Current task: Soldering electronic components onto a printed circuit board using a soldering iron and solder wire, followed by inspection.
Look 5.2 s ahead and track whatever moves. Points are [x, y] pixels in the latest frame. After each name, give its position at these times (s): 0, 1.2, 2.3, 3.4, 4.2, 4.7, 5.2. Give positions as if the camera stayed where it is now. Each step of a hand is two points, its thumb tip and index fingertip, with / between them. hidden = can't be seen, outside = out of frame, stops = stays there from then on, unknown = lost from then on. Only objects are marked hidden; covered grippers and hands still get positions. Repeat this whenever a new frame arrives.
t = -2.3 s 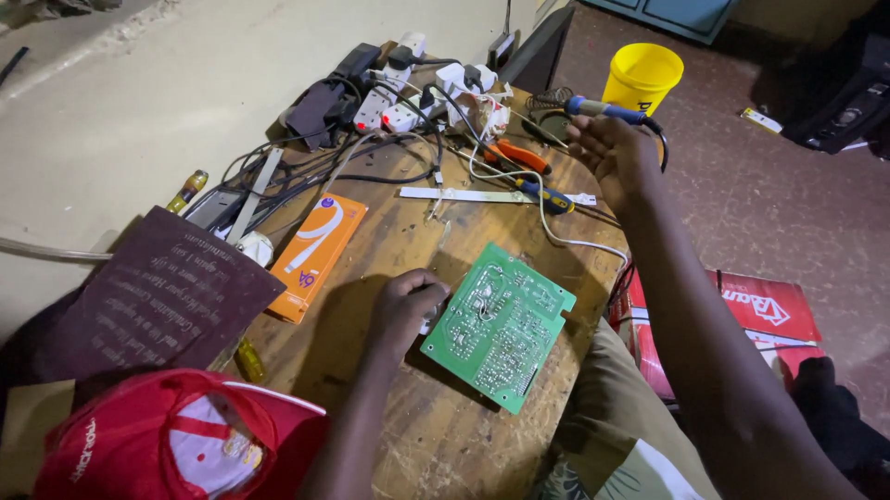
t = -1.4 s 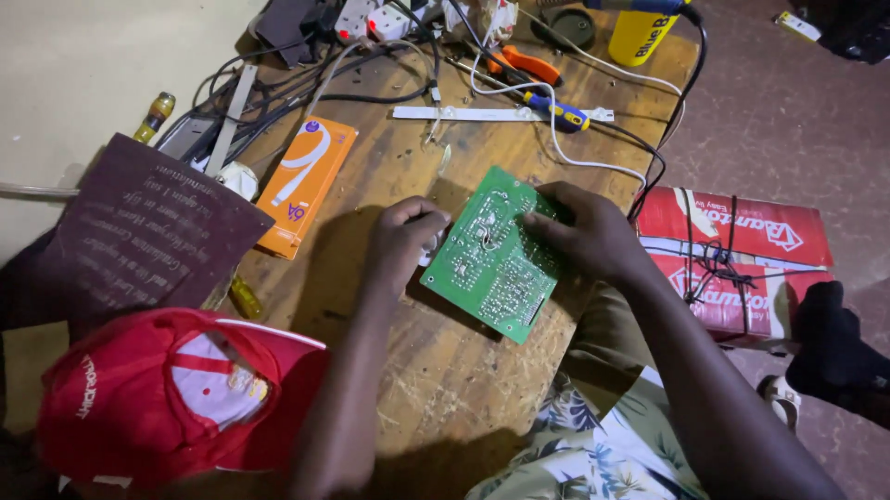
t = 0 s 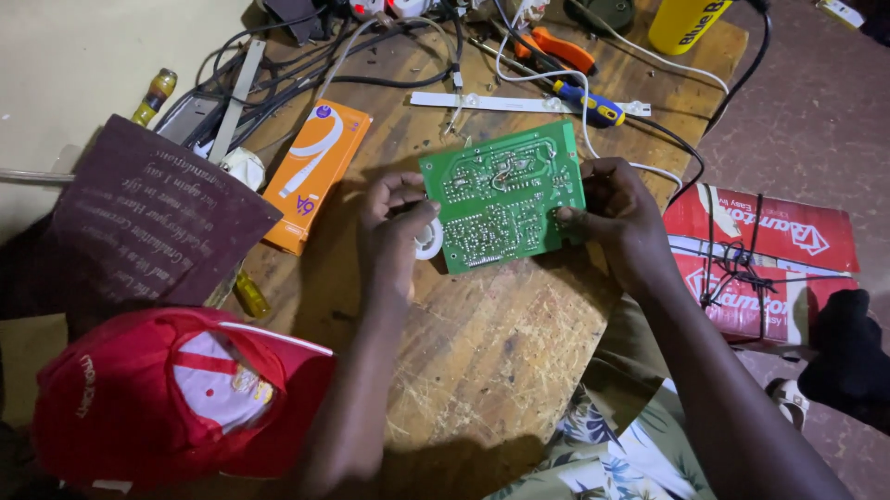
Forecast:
green and yellow circuit board: [503, 196] [517, 202] [515, 183] [516, 185] [515, 183] [514, 191] [505, 190]
white solder wire spool: [427, 237] [390, 209] [363, 235] stops
left hand: [437, 205]/[421, 175] [372, 192]/[382, 167] [465, 223]/[447, 168] [460, 225]/[444, 172] [452, 217]/[447, 169] [462, 222]/[448, 174] [467, 237]/[453, 184]
right hand: [555, 215]/[574, 173] [578, 204]/[581, 168] [565, 214]/[591, 156] [550, 226]/[576, 151] [550, 219]/[573, 149] [551, 222]/[578, 150] [495, 194]/[555, 109]

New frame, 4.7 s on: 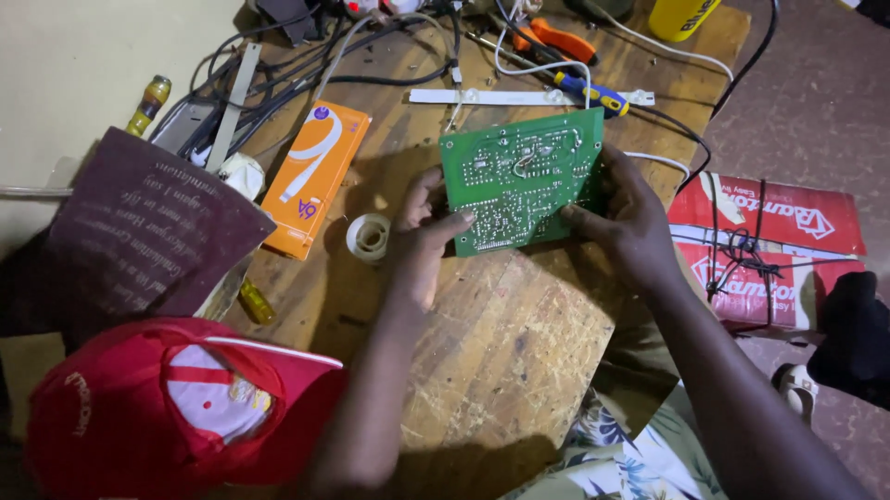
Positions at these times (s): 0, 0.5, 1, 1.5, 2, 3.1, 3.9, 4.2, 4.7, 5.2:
right hand: [562, 213]/[586, 137] [504, 186]/[563, 95] [516, 168]/[561, 104] [530, 164]/[565, 99] [533, 163]/[562, 104] [547, 178]/[562, 122] stops

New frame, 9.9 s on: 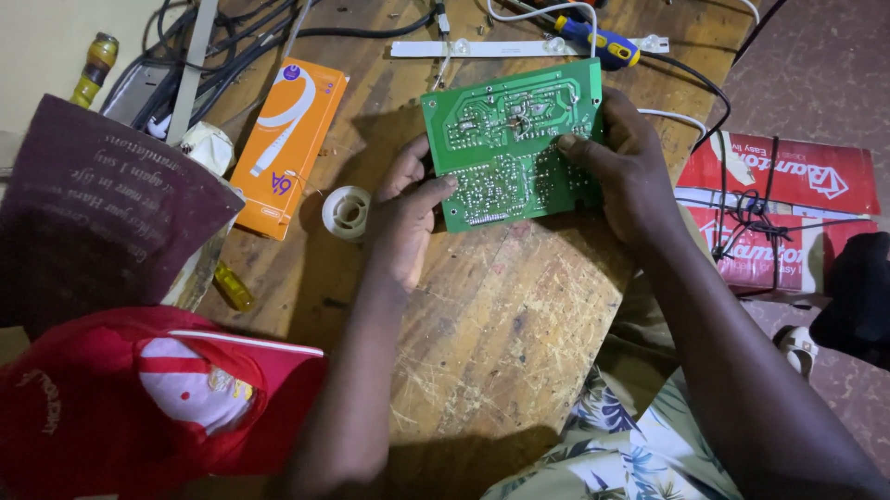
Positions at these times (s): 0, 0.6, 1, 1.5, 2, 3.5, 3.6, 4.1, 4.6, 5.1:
right hand: [562, 141]/[562, 95] [563, 138]/[565, 92] [561, 135]/[563, 92] [545, 147]/[560, 90] [542, 149]/[560, 90] [545, 151]/[561, 91] [546, 152]/[559, 90] [548, 151]/[562, 87] [558, 153]/[564, 85] [563, 153]/[567, 88]

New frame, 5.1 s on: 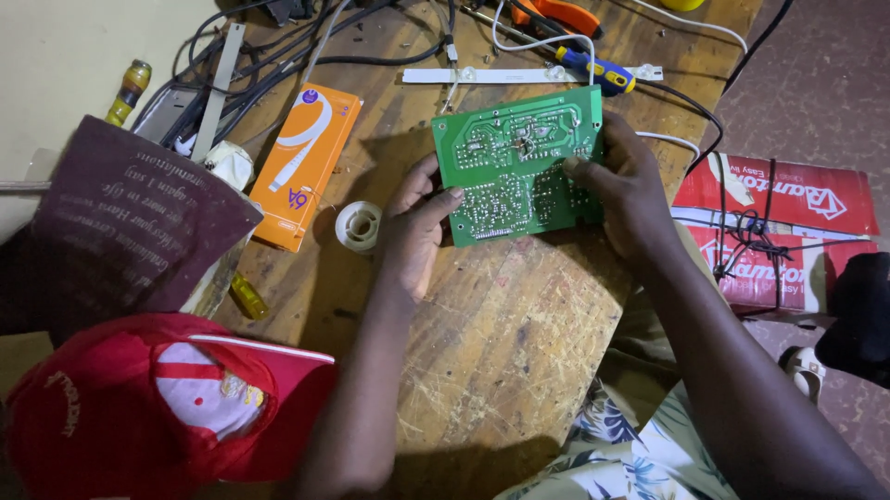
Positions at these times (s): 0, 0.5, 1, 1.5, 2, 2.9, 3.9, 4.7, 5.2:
green and yellow circuit board: [520, 165] [529, 196] [526, 198] [520, 199] [512, 192] [519, 183] [521, 179] stops
left hand: [460, 193]/[451, 151] [457, 207]/[461, 203] [453, 199]/[459, 166] [469, 206]/[479, 177] [462, 202]/[473, 181] [482, 196]/[478, 177] [497, 203]/[466, 170] [498, 205]/[471, 172] [488, 199]/[464, 169]
right hand: [564, 171]/[567, 112] [590, 207]/[592, 197] [554, 265]/[559, 187] [567, 237]/[560, 200] [564, 229]/[562, 198] [556, 224]/[581, 144] [545, 151]/[574, 127] [575, 156]/[589, 145] [571, 171]/[572, 125]

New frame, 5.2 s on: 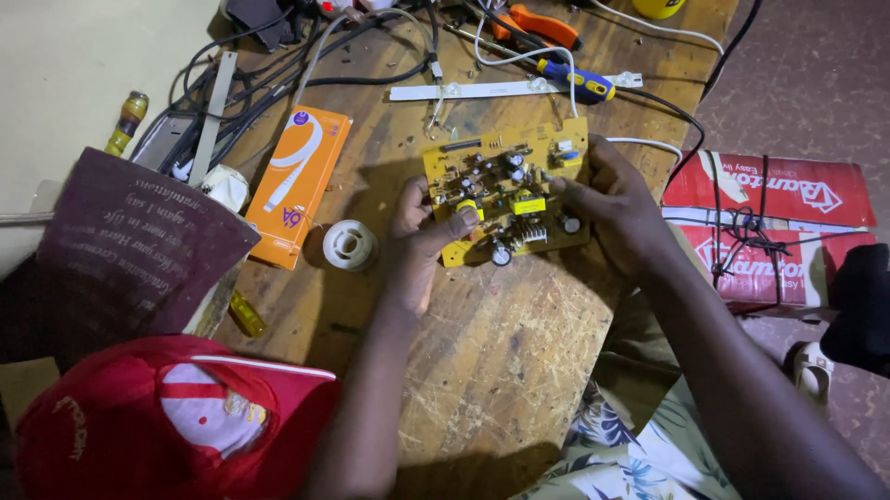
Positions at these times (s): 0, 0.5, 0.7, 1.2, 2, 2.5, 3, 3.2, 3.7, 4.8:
green and yellow circuit board: [509, 192] [510, 193] [511, 193] [513, 192] [502, 195] [499, 204] [495, 206] stops
left hand: [471, 210]/[448, 181] [480, 215]/[454, 178] [484, 216]/[457, 177] [471, 206]/[453, 177] [458, 194]/[449, 180] [477, 213]/[416, 185] [473, 209]/[429, 181] [485, 206]/[439, 174] [468, 215]/[428, 179] [451, 194]/[436, 175]
right hand: [551, 180]/[551, 134] [527, 191]/[539, 164] [524, 186]/[541, 162] [575, 189]/[590, 145] [563, 246]/[592, 148] [559, 254]/[588, 149] [553, 255]/[583, 155] [551, 257]/[581, 157] [548, 255]/[580, 155] [546, 256]/[572, 161]

